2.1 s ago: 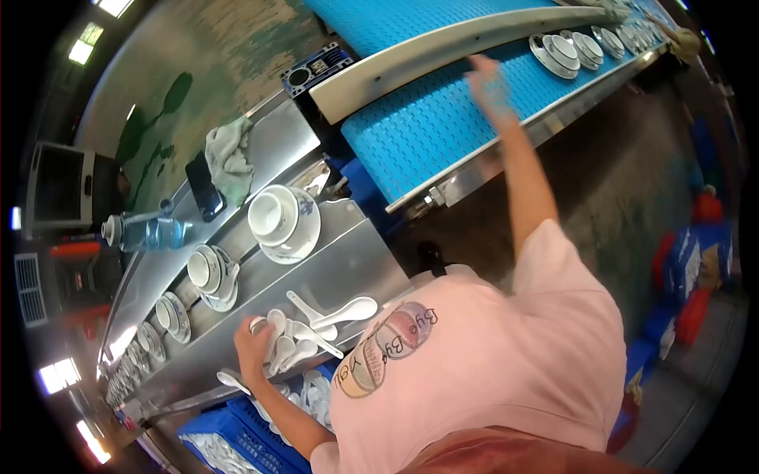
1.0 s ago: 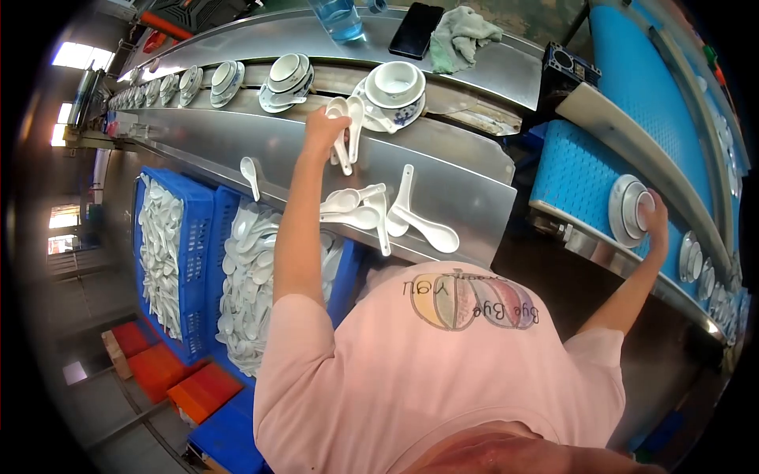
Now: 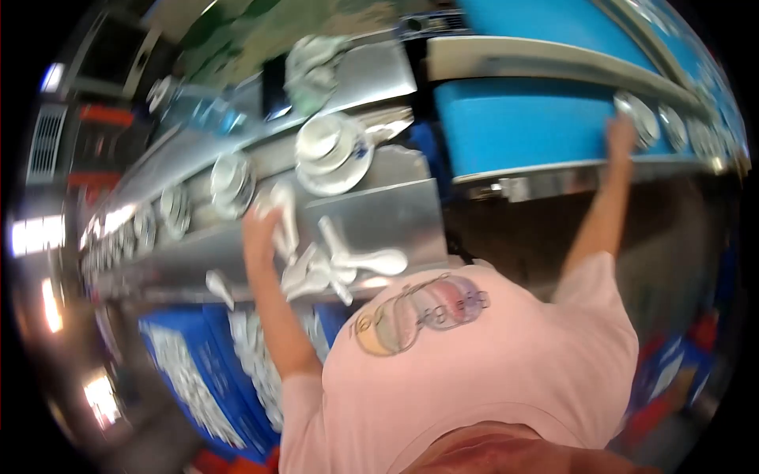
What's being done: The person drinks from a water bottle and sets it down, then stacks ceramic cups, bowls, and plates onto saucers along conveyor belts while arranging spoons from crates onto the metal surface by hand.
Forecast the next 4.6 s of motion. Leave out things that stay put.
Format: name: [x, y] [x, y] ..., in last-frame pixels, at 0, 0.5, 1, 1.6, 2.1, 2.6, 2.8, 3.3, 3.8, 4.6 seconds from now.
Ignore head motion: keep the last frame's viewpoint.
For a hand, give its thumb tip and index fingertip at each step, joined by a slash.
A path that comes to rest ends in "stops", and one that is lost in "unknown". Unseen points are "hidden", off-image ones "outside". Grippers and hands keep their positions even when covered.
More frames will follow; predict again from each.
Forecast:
stacked cup, bowl and plate set: [637, 121] [583, 130] [512, 133] [227, 198] stops
stacked cup, bowl and plate set: [672, 128] [672, 128] [672, 128] [672, 128] [672, 128] [588, 122] [553, 124] [344, 151] [222, 188] [222, 188]
stacked cup, bowl and plate set: hidden hidden hidden [684, 133] [684, 133] [684, 133] [684, 133] [684, 133] [684, 133] [620, 121]
bunch of white spoons: [280, 217] [200, 265] [224, 276] [231, 281] [235, 261] [230, 235] [235, 248] hidden hidden hidden
white ceramic spoon: [219, 287] [219, 287] [238, 293] [243, 297] [253, 267] hidden hidden hidden hidden hidden
bunch of white spoons: [307, 273] [307, 273] [307, 273] [307, 273] [307, 273] [307, 273] [307, 273] [302, 268] [282, 261] [259, 242]
left hand: [279, 210]/[276, 202] [206, 264]/[199, 269] [224, 264]/[211, 269] [236, 277]/[229, 271] [233, 258]/[231, 255] [235, 224]/[233, 220] [247, 243]/[244, 239] [307, 290]/[288, 249] [293, 270]/[279, 251] [249, 218]/[254, 216]
right hand: [606, 119]/[614, 114] [605, 118]/[607, 107] [557, 117]/[556, 108] [419, 99]/[412, 85] [624, 118]/[627, 115] [603, 110]/[604, 101] [586, 113]/[585, 100] [353, 127]/[340, 110] [487, 82]/[488, 69] [614, 119]/[619, 119]

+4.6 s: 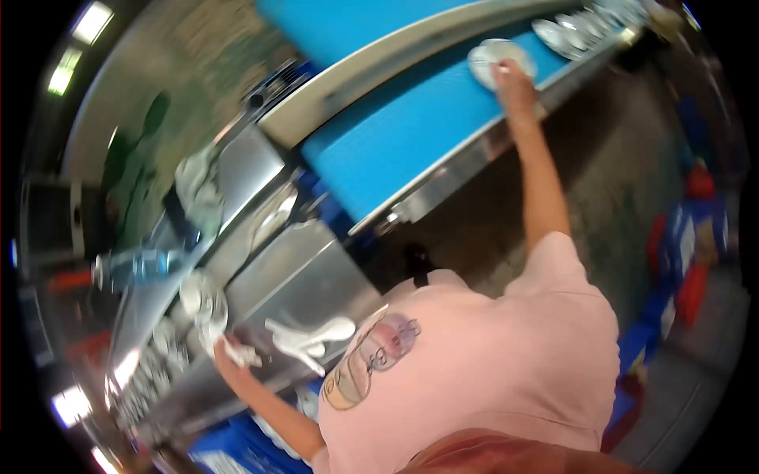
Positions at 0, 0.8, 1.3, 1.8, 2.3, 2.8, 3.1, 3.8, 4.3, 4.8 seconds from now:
stacked cup, bowl and plate set: [500, 65] [371, 154] [205, 289] stops
white ceramic cup: hidden hidden hidden [538, 67] [538, 67] [538, 67] [538, 67] [522, 47] [534, 50] [530, 44]
white ceramic bowl: hidden hidden hidden hidden hidden hidden hidden hidden [542, 1] [515, 52]
bunch of white spoons: [240, 352] [233, 352] [221, 333] [253, 346] [254, 347] hidden hidden hidden [335, 278] [335, 278]
left hand: [218, 338]/[222, 334] [229, 355]/[223, 349] [215, 331]/[213, 332] [261, 343]/[242, 341] [244, 352]/[234, 349] [481, 106]/[465, 89] [519, 71]/[495, 63] [503, 48]/[482, 49] [517, 66]/[506, 67] [507, 54]/[500, 55]
right hand: [496, 67]/[501, 64] [391, 116]/[379, 105] [212, 276]/[201, 265] [391, 263]/[383, 243] [371, 267]/[370, 252] [582, 93]/[571, 82] [597, 40]/[591, 33] outside [552, 9]/[552, 8] [580, 72]/[573, 69]

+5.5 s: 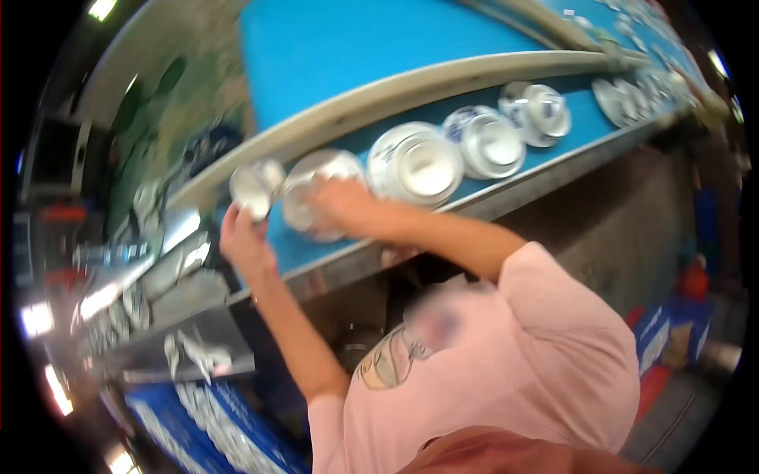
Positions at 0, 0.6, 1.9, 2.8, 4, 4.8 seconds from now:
blue-patterned plate: [323, 192] [323, 192] [329, 165] [192, 189] [190, 175] [190, 175]
white ceramic cup: [255, 187] [267, 230] [304, 191] [172, 220] [172, 161] [172, 161]
white ceramic bowl: [315, 201] [285, 195] hidden hidden hidden hidden
stacked cup, bowl and plate set: [415, 166] [415, 166] [415, 166] [335, 189] [175, 275] [175, 275]
stacked set with blue-rimmed cup: [484, 142] [484, 142] [484, 142] [484, 142] [484, 142] [445, 139]
left hand: [246, 206]/[241, 197] [238, 232]/[240, 224] [280, 197]/[278, 196] [182, 221]/[179, 222] [180, 356]/[168, 354] [182, 358]/[168, 358]
right hand: [316, 230]/[311, 202] [279, 193]/[276, 189] [577, 3]/outside [333, 154]/[303, 145] [227, 313]/[214, 300] [398, 179]/[389, 157]

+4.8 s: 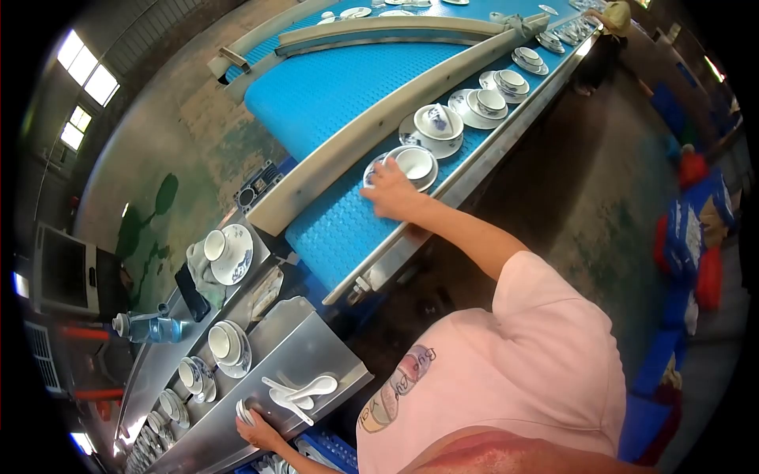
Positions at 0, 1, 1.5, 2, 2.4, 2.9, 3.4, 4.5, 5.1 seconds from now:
stacked set with blue-rimmed cup: [401, 172] [386, 193] [356, 223] [338, 239] [273, 308] [163, 389] stops
stacked cup, bowl and plate set: [432, 129] [432, 129] [432, 129] [432, 129] [432, 129] [432, 129] [358, 193] [161, 383] [161, 383]
stacked cup, bowl and plate set: [479, 107] [479, 107] [479, 107] [479, 107] [479, 107] [479, 107] [479, 107] [369, 205] [282, 281]
bunch of white spoons: [244, 412] [245, 416] [246, 415] [248, 413] [244, 412] [210, 395] [207, 406] [230, 389] [233, 361]
left hand: [250, 412]/[236, 417] [252, 415]/[241, 420] [255, 415]/[238, 414] [259, 411]/[238, 409] [257, 410]/[236, 406] [216, 386]/[208, 398] [200, 398]/[210, 401] [218, 382]/[226, 379] [227, 357]/[229, 353]
right hand: [379, 203]/[368, 192] [347, 351]/[335, 341] [336, 223]/[319, 215] [337, 221]/[321, 210] [306, 258]/[290, 242] [263, 293]/[250, 283] [325, 187]/[321, 173] [367, 192]/[346, 177] [296, 250]/[284, 238]

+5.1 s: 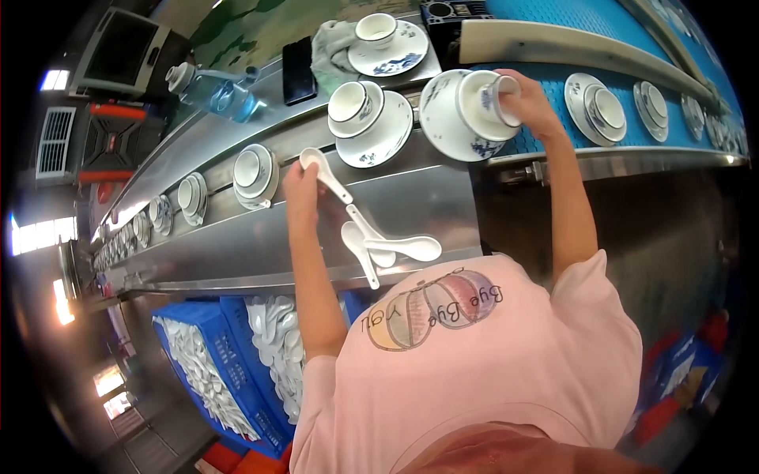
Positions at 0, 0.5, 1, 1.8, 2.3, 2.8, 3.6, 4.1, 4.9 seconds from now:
stacked cup, bowl and plate set: [468, 114] [409, 125] [345, 128] stops
stacked cup, bowl and plate set: [595, 109] [595, 109] [568, 107] [439, 124] [423, 120] stops
stacked cup, bowl and plate set: [651, 110] [651, 110] [651, 110] [651, 110] [651, 110] [581, 107] [444, 118] [372, 125] [372, 125]
stacked cup, bowl and plate set: hidden hidden [681, 110] [681, 110] [681, 110] [681, 110] [681, 110] [681, 110] [592, 112]
white ceramic spoon: [407, 246] [407, 246] [407, 246] [389, 215] [408, 205] [380, 202] [345, 164] [348, 161] hidden
white ceramic spoon: [369, 233] [369, 233] [371, 230] [333, 194] hidden hidden hidden hidden hidden
white ceramic spoon: [358, 249] [358, 249] [358, 249] [358, 249] [358, 249] [358, 249] [358, 249] [383, 221] [375, 120]
left hand: [315, 165]/[317, 161] [318, 180]/[305, 169] [389, 251]/[383, 221] [317, 183]/[317, 179] [407, 210]/[400, 200] [377, 196]/[374, 195] [352, 173]/[345, 163] [390, 231]/[383, 226] [397, 142]/[391, 130]
right hand: [500, 96]/[491, 76] [432, 104]/[430, 87] [578, 105]/[576, 83] [472, 97]/[465, 82] [549, 77]/[550, 58] [587, 104]/[583, 82] [467, 101]/[458, 83] [547, 83]/[543, 67] [606, 114]/[603, 96]

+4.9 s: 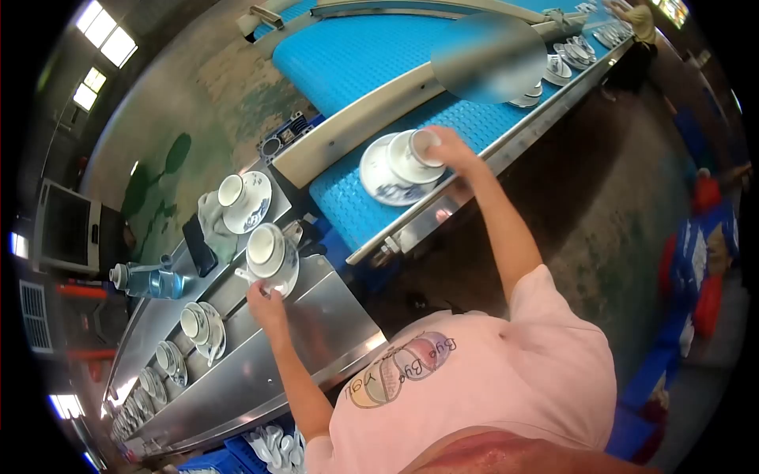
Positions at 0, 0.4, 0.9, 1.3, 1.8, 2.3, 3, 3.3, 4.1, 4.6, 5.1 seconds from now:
stacked cup, bowl and plate set: [402, 167] [298, 241] [277, 230] stops
stacked cup, bowl and plate set: [511, 81] [511, 81] [511, 81] [511, 81] [512, 73] [504, 66] [504, 76] [503, 77] [512, 61] [465, 92] [292, 246]
blue-rimmed white bowl: hidden hidden hidden hidden hidden hidden hidden hidden outside outside [476, 59]
white ceramic spoon: [251, 278] [247, 316] hidden hidden hidden hidden hidden hidden hidden hidden hidden
left hand: [271, 290]/[263, 283] [249, 315]/[244, 313] [239, 317]/[224, 322] [493, 122]/[471, 109] [509, 87]/[485, 78] [507, 80]/[488, 76] [489, 87]/[476, 89] [495, 86]/[478, 87] [505, 68]/[494, 73] [459, 123]/[440, 132] [277, 286]/[266, 299]
right hand: [427, 151]/[418, 136] [313, 209]/[302, 198] [358, 195]/[339, 173] [542, 39]/[533, 33] outside outside outside outside outside outside [478, 36]/[468, 49]

